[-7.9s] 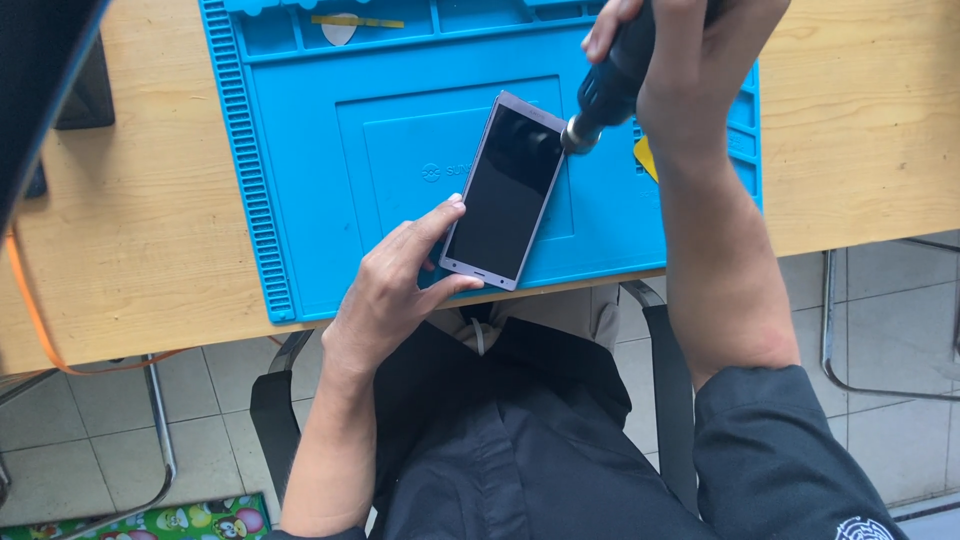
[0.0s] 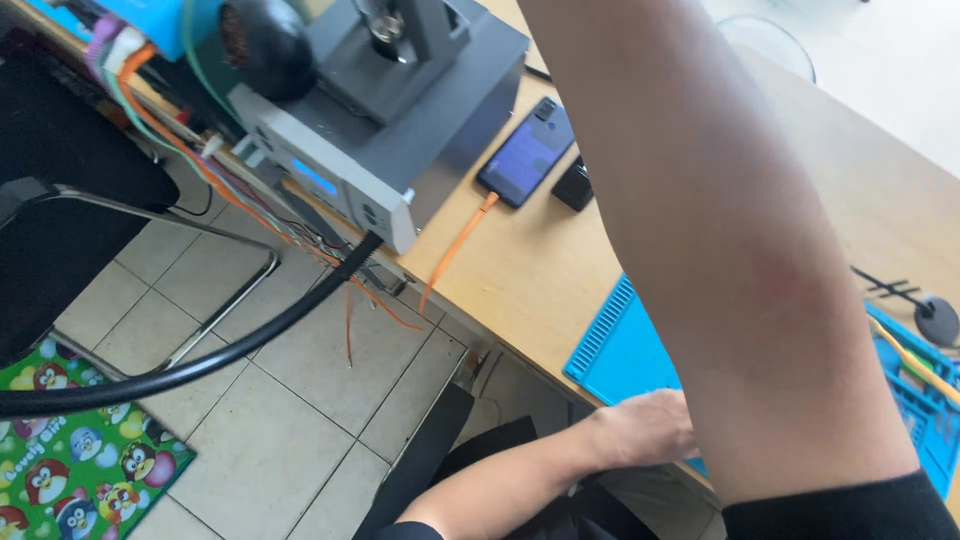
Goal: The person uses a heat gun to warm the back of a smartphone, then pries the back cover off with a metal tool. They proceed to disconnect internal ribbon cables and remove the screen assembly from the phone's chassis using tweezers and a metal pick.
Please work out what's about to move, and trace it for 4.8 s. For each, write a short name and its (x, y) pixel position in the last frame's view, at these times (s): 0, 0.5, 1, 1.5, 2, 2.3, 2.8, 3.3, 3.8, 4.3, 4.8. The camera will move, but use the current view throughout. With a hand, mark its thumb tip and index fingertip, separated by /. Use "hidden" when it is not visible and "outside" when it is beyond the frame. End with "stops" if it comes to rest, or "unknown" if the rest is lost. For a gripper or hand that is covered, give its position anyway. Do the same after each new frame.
smartphone screen assembly with pale pink bezel: hidden hidden (790, 428) (792, 432) (783, 429) (794, 428) (789, 416) (786, 412) (778, 411) stops
smartphone chassis with exposed electronics: hidden hidden hidden hidden hidden (794, 436) (782, 423) (770, 416) (761, 412) stops
left hand: (709, 432)/(703, 433) (694, 440)/(685, 444) (727, 464)/(756, 425) (718, 450)/(751, 413) (721, 444)/(747, 402) (750, 475)/(787, 395) (738, 430)/(805, 381) (734, 425)/(798, 372) (709, 419)/(790, 367) (718, 412)/(790, 364) (713, 412)/(792, 365)

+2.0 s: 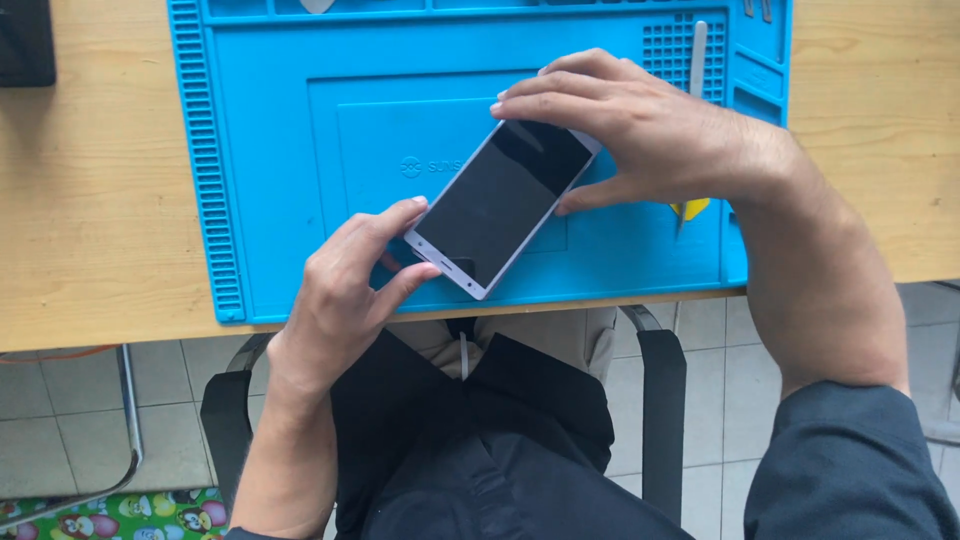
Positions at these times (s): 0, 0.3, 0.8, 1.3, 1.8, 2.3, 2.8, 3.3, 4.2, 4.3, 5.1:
smartphone screen assembly with pale pink bezel: (502, 197) (505, 190) (498, 174) (496, 169) (496, 171) (496, 169) (495, 166) (474, 157) (463, 163) (467, 162) (478, 161)
smartphone chassis with exposed electronics: hidden (509, 201) (494, 191) (481, 190) (478, 188) (479, 184) (478, 184) (466, 175) (459, 181) (462, 180) (471, 176)
slim metal pry tool: (696, 90) (696, 90) (696, 90) (696, 90) (696, 90) (696, 90) (696, 90) (696, 90) (744, 121) (774, 114) (549, 293)
left hand: (438, 275)/(422, 205) (484, 289)/(442, 165) (449, 242)/(464, 118) (446, 237)/(454, 109) (431, 243)/(451, 105) (428, 231)/(449, 100) (428, 232)/(450, 102) (436, 227)/(442, 100) (428, 220)/(430, 92) (428, 222)/(432, 92) (436, 224)/(441, 92)
right hand: (567, 216)/(500, 118) (557, 221)/(509, 107) (569, 228)/(546, 104) (568, 226)/(567, 102) (570, 235)/(570, 107) (579, 239)/(579, 107) (573, 241)/(573, 114) (490, 239)/(490, 231) (752, 97)/(758, 107) (794, 92)/(779, 113) (534, 297)/(541, 282)

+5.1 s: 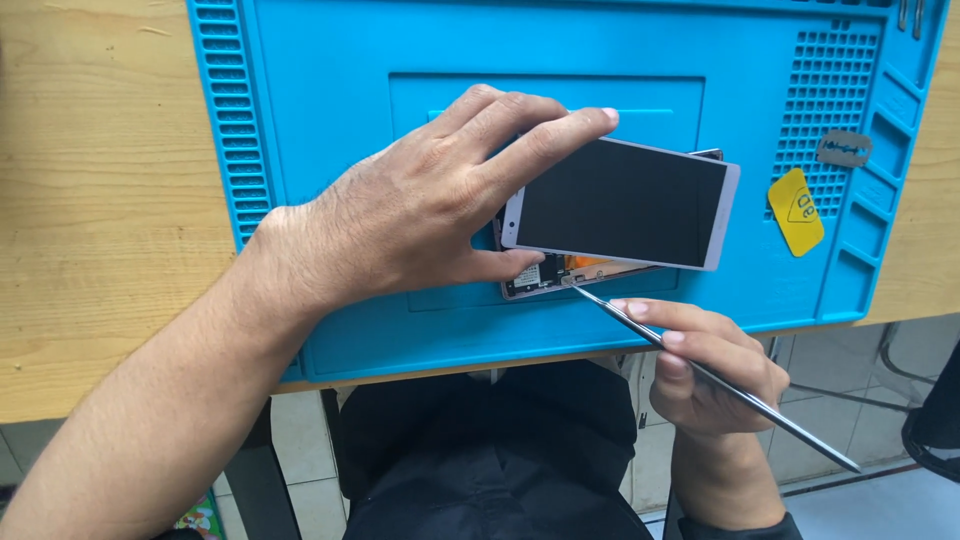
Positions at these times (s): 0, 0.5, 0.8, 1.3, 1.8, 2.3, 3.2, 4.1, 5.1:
slim metal pry tool: (714, 376) (718, 383) (665, 403) (628, 392) (618, 389) (615, 380) (617, 380) (639, 370) (672, 376)
right hand: (665, 360)/(671, 341) (656, 356)/(662, 339) (623, 369)/(621, 352) (598, 364)/(594, 345) (593, 369)/(585, 352) (597, 362)/(587, 352) (604, 359)/(592, 346) (611, 355)/(603, 336) (627, 360)/(620, 342)

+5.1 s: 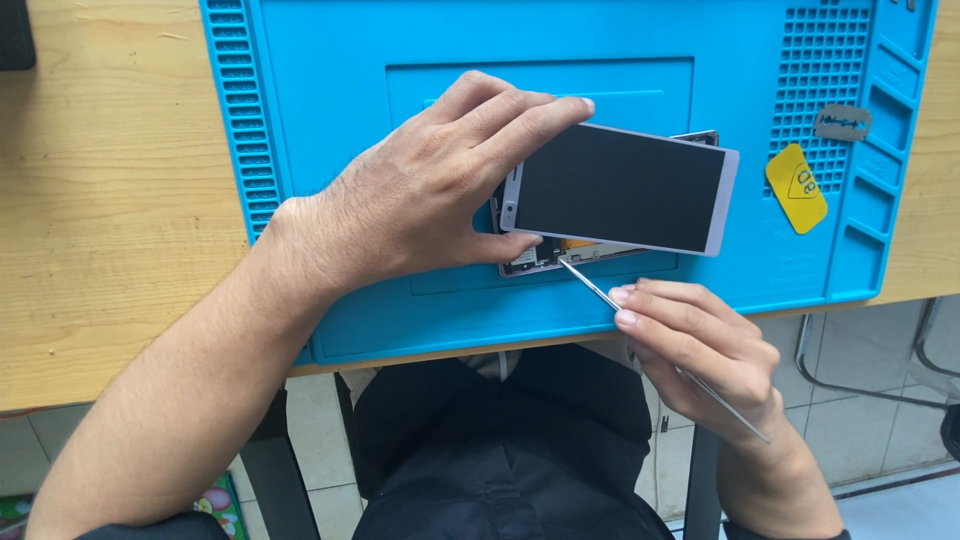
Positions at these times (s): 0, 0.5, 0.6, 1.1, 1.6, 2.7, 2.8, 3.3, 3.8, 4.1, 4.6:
smartphone screen assembly with pale pink bezel: (618, 187) (619, 189) (620, 189) (618, 187) (617, 186) (618, 188) (620, 188) (621, 185) (619, 185) (617, 193) (651, 211)
smartphone chassis with exposed electronics: (606, 201) (607, 202) (608, 202) (606, 200) (605, 201) (606, 202) (608, 202) (608, 201) (607, 201) (608, 206) (616, 221)
slim metal pry tool: (665, 349) (642, 352) (632, 353) (748, 333) (664, 362) (636, 361) (626, 362) (677, 351) (686, 341) (930, 319) (802, 144)
left hand: (537, 242)/(581, 107) (535, 243)/(581, 109) (535, 241)/(582, 110) (534, 243)/(581, 104) (544, 239)/(587, 97) (543, 244)/(586, 97) (543, 243)/(586, 95) (544, 244)/(579, 73) (541, 247)/(578, 77) (538, 256)/(591, 89) (596, 279)/(639, 114)
right hand: (624, 339)/(615, 320) (610, 336)/(603, 321) (601, 336)/(598, 324) (685, 331)/(690, 289) (596, 310)/(590, 283) (584, 308)/(579, 284) (577, 307)/(575, 286) (605, 298)/(600, 276) (617, 295)/(609, 274) (920, 311)/(873, 281) (786, 204)/(837, 130)

